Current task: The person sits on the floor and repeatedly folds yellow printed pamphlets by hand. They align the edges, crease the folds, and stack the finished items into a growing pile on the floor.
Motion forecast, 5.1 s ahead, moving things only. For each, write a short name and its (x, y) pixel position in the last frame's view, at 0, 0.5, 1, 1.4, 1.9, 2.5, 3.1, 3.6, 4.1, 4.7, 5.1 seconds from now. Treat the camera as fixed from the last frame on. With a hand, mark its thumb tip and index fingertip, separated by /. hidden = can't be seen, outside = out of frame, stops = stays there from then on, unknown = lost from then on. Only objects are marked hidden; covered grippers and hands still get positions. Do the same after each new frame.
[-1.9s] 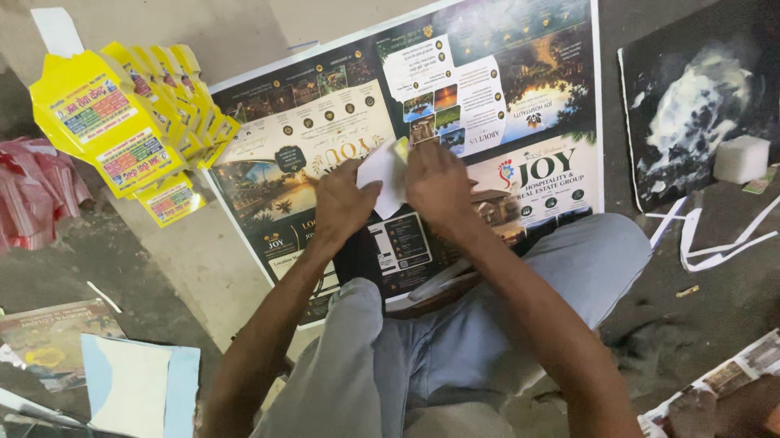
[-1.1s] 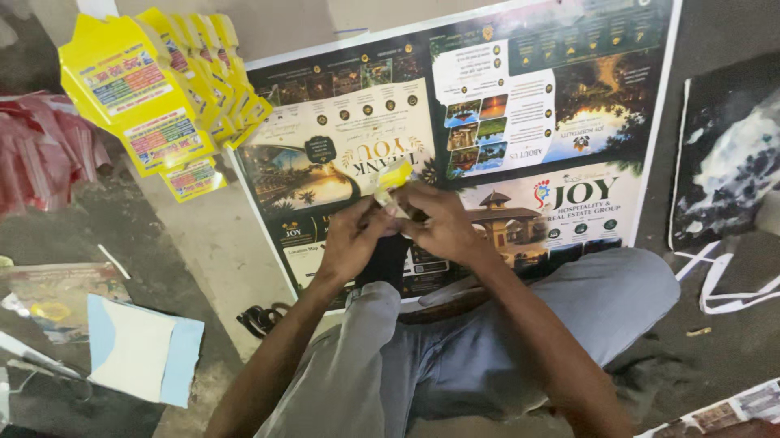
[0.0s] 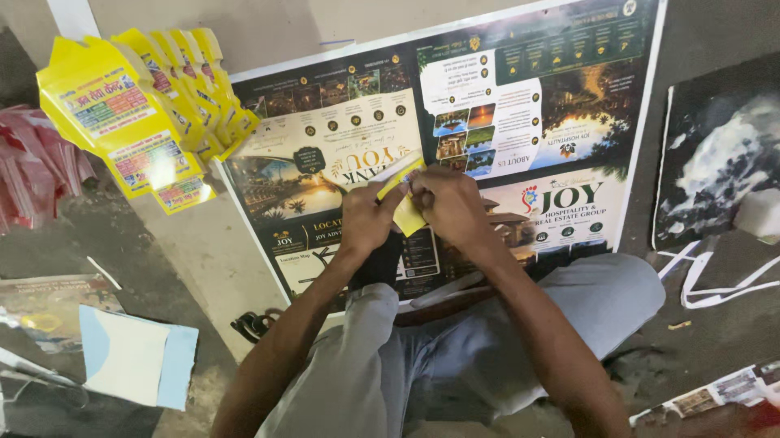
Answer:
brown rectangular block: hidden hidden hidden hidden hidden (532, 74) (507, 140) (507, 140) (507, 140) (460, 194) (445, 183)
left hand: (405, 189)/(401, 182) (387, 229)/(408, 208) (394, 223)/(408, 207) (396, 227)/(408, 207) (394, 222)/(409, 206) (395, 225)/(410, 208) (392, 230)/(411, 208) (397, 227)/(413, 208) stops
right hand: (421, 195)/(419, 189) (416, 192)/(420, 185) (516, 167)/(479, 181) (476, 146)/(456, 172) unknown

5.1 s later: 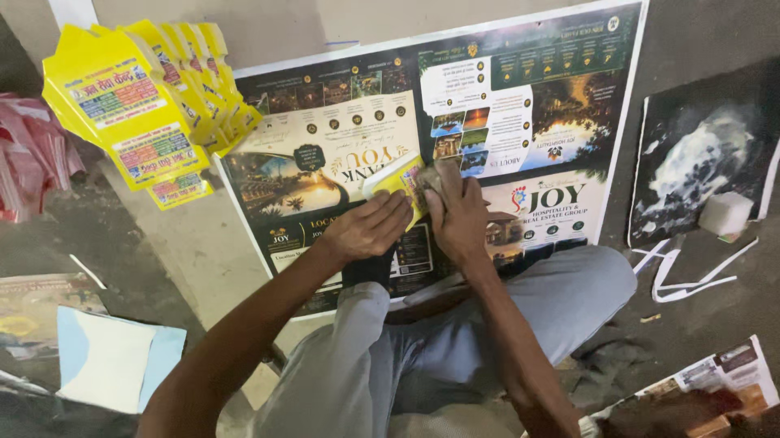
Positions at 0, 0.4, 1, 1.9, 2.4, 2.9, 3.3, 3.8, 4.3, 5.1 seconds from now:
yellow and white folded pamphlet: (395, 187) (393, 182) (380, 192) (384, 181) (389, 180) (402, 183) (393, 181) (393, 188) (404, 181) (417, 166)
brown rectangular block: (439, 183) (437, 177) (404, 170) (472, 119) (472, 119) (461, 119) (442, 184) (430, 160) (440, 101) (463, 96)
left hand: (394, 225)/(407, 207) (396, 228)/(409, 208) (395, 234)/(410, 213) (389, 231)/(395, 211) (396, 231)/(408, 198) (392, 228)/(410, 202) (397, 226)/(410, 202) (405, 235)/(419, 207) (405, 232)/(419, 205) (407, 171)/(389, 127)
right hand: (431, 195)/(442, 167) (422, 185)/(431, 155) (396, 186)/(389, 161) (404, 186)/(408, 188) (420, 169)/(418, 162) (439, 133)/(458, 90) (421, 186)/(430, 160) (416, 173)/(426, 136) (418, 130)/(421, 101) (435, 171)/(443, 148)

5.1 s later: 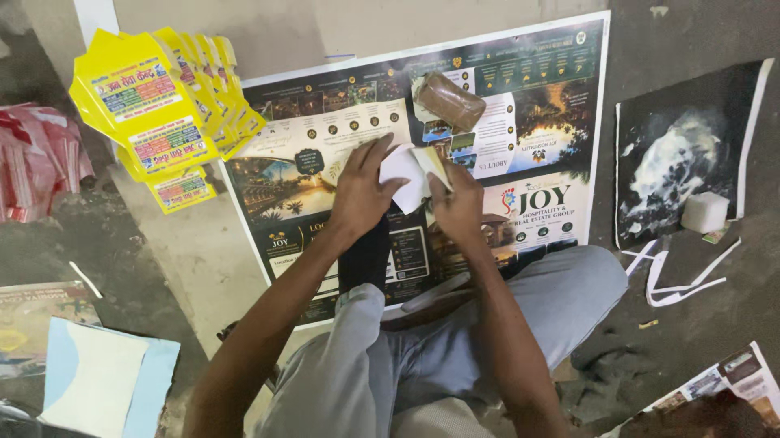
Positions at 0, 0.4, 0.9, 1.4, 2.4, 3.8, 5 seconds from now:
yellow and white folded pamphlet: (411, 174) (409, 184) (407, 187) (414, 190) (389, 181) (377, 198) (379, 224)
left hand: (401, 179)/(384, 137) (376, 183)/(374, 166) (377, 186)/(375, 169) (384, 193)/(382, 176) (377, 187)/(382, 162) (392, 208)/(379, 212) (359, 229)/(356, 215)
right hand: (428, 178)/(435, 156) (426, 196)/(425, 176) (430, 198)/(428, 175) (437, 200)/(439, 177) (414, 189)/(414, 173) (394, 224)/(401, 221) (381, 241)/(361, 198)

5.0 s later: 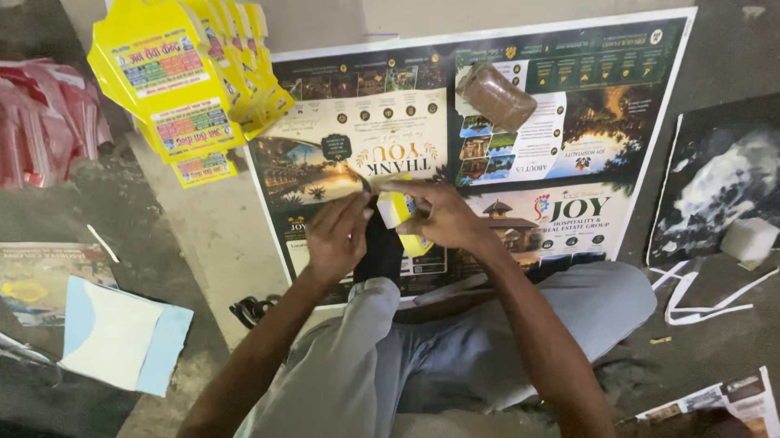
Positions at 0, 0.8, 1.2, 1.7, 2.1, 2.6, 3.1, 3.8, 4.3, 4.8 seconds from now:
yellow and white folded pamphlet: (401, 215) (409, 184) (410, 179) (420, 187) (422, 196) (423, 210) (433, 205) (435, 202) (433, 195) (418, 198)
brown rectangular block: (496, 97) (496, 97) (496, 97) (496, 97) (496, 97) (496, 97) (496, 97) (496, 97) (498, 148) (442, 200)
left hand: (380, 219)/(379, 203) (433, 247)/(437, 207) (437, 227)/(437, 190) (439, 227)/(442, 181) (429, 232)/(396, 161) (427, 239)/(436, 157) (422, 243)/(445, 167) (425, 240)/(443, 161) stops
right hand: (402, 232)/(385, 186) (453, 202)/(437, 220) (462, 148)/(447, 180) (457, 148)/(451, 161) (423, 191)/(434, 184) (428, 191)/(438, 183) (475, 208)/(480, 203) (487, 124)/(499, 116) (468, 159)/(517, 130) (442, 203)/(466, 172)

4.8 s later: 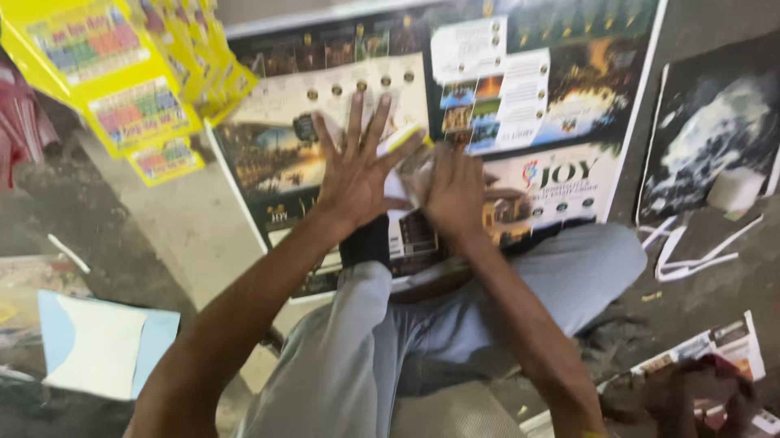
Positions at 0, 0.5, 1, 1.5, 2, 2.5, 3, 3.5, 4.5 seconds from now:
yellow and white folded pamphlet: (400, 174) (404, 169) (398, 177) (369, 171) (402, 170) (412, 170) (390, 166) (374, 166) (391, 194)
brown rectangular block: (425, 174) (441, 163) (420, 144) (402, 143) (505, 85) stops
left hand: (410, 214)/(424, 133) (407, 216)/(422, 132) (407, 231)/(409, 182) (400, 224)/(400, 199) (395, 214)/(394, 196) (386, 171)/(382, 133) (383, 175)/(382, 149) (369, 172)/(381, 141) (375, 188)/(376, 165)
right hand: (425, 177)/(448, 142) (425, 173)/(457, 135) (417, 152)/(439, 105) (385, 155)/(385, 124) (450, 118)/(470, 79) (429, 146)/(442, 117) (407, 187)/(433, 149) (404, 174)/(403, 130) (397, 184)/(402, 167)

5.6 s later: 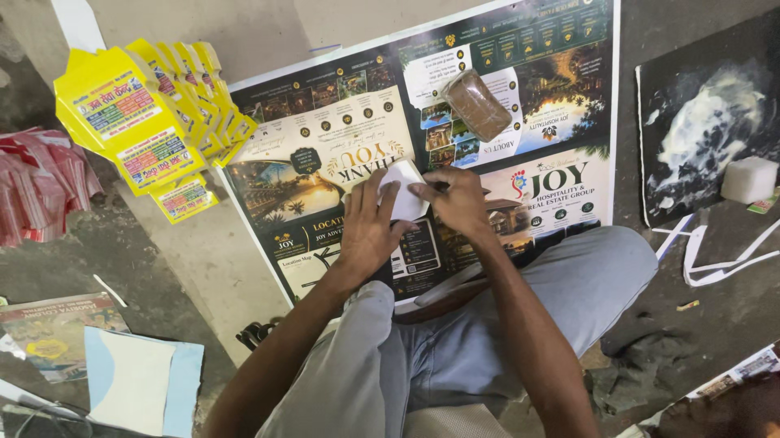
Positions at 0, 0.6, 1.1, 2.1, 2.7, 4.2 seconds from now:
yellow and white folded pamphlet: (403, 191) (395, 184) (365, 206) (377, 195) (380, 190) (395, 189)
left hand: (413, 223)/(395, 181) (391, 221)/(389, 195) (364, 258)/(379, 232) (413, 228)/(420, 211) (415, 224)/(424, 200) (414, 223)/(427, 180)
right hand: (413, 189)/(424, 180) (408, 209)/(416, 204) (382, 244)/(372, 204) (404, 191)/(410, 182) (404, 170)/(411, 169) (507, 175)/(484, 174)

